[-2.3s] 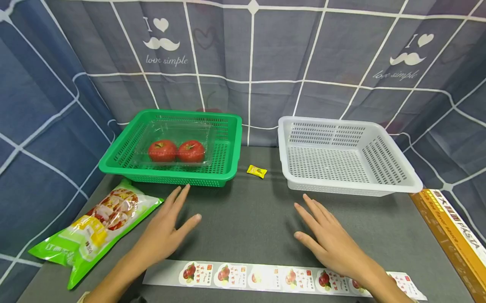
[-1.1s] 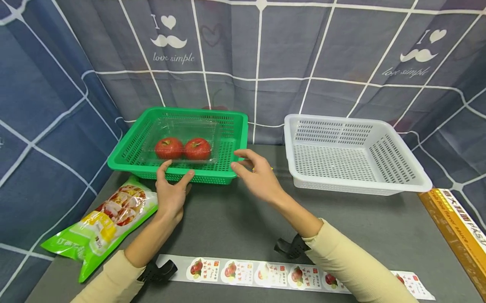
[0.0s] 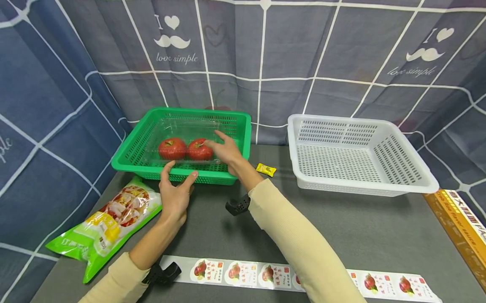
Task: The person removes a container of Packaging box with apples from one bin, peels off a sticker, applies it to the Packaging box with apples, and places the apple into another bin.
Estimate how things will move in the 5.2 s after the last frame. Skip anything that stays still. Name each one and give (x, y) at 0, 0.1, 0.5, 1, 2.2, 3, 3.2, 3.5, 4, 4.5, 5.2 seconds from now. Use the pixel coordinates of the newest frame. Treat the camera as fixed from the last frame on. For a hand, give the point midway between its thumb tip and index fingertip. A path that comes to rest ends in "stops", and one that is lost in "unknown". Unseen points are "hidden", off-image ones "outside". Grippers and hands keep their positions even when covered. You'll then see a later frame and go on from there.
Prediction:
clear plastic box with two red apples: (185, 142) (184, 142) (185, 142) (186, 144) (188, 136) (216, 138) (223, 143) (241, 151) (256, 177) (269, 208) (279, 225)
right hand: (207, 135) (206, 136) (206, 136) (205, 138) (210, 132) (253, 138) (263, 142) (284, 151) (303, 177) (321, 208) (325, 227)

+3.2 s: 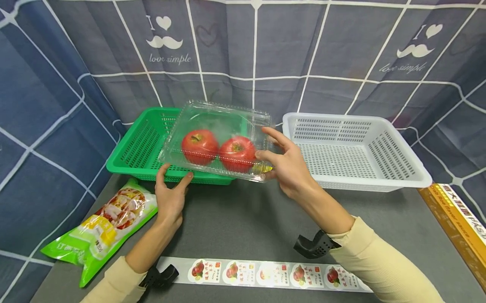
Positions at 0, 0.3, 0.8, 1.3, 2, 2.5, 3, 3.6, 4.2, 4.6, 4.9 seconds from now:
clear plastic box with two red apples: (217, 141) (235, 149) (250, 175) (264, 206) (274, 223) (272, 221) (272, 212) stops
left hand: (176, 167) (174, 168) (173, 167) (174, 167) (174, 168) (174, 167) (174, 168) (172, 166) (170, 167) (169, 170) (168, 182)
right hand: (257, 141) (278, 149) (298, 174) (316, 204) (321, 224) (314, 222) (313, 212) (314, 212) (313, 213) (314, 214) (317, 214)

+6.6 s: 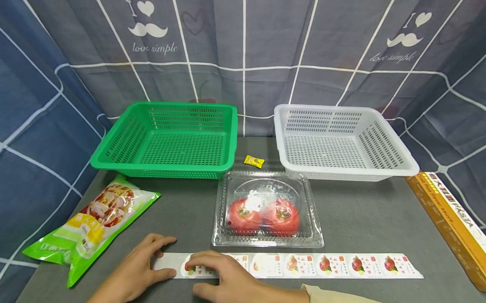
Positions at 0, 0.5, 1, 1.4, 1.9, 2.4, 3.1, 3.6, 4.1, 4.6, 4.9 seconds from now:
apple label sticker: (190, 268) (190, 268) (196, 268) (196, 269) (196, 271) (197, 273) (197, 276) (204, 287) (232, 260) (264, 208) (264, 207)
long white strip of stickers: (283, 265) (283, 266) (283, 267) (283, 266) (283, 267) (284, 268) (284, 270) (284, 271) (301, 269) (285, 268) (285, 268)
left hand: (174, 258) (175, 266) (172, 271) (173, 271) (174, 271) (172, 273) (171, 273) (172, 273) (172, 272) (173, 269) (175, 267)
right hand: (185, 280) (187, 273) (187, 271) (186, 270) (190, 275) (193, 276) (193, 281) (203, 289) (230, 256) (266, 206) (269, 203)

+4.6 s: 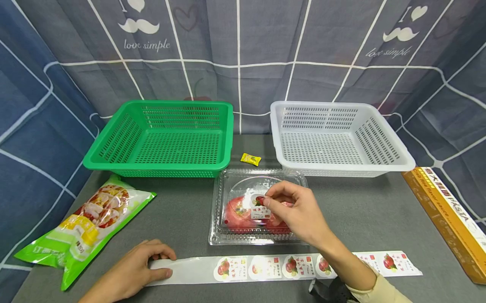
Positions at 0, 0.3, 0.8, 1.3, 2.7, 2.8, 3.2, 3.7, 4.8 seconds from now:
left hand: (170, 269) (172, 267) (185, 244) (215, 210) (219, 207) stops
right hand: (263, 204) (266, 201) (268, 198) (267, 196) (272, 196) (268, 202) (262, 201) (268, 205) (265, 212)

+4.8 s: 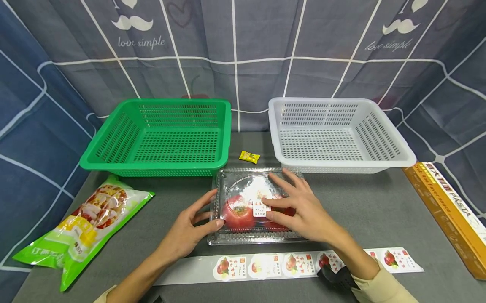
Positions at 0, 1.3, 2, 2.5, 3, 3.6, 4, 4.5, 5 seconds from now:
right hand: (263, 211) (259, 202) (261, 222) (258, 202) (259, 200) (264, 198) (280, 191) (345, 162) (365, 152)

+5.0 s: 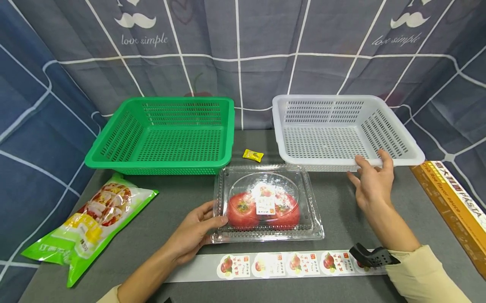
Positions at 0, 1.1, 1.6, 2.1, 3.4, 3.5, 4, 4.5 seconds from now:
clear plastic box with two red apples: (266, 204) (263, 214) (268, 192) (285, 162) (338, 126) (337, 128) (335, 132) (332, 133)
apple label sticker: (265, 200) (262, 210) (266, 188) (282, 157) (343, 115) (341, 120) (340, 125) (335, 127)
left hand: (224, 211) (211, 227) (211, 207) (227, 177) (315, 128) (316, 130) (309, 126) (304, 133)

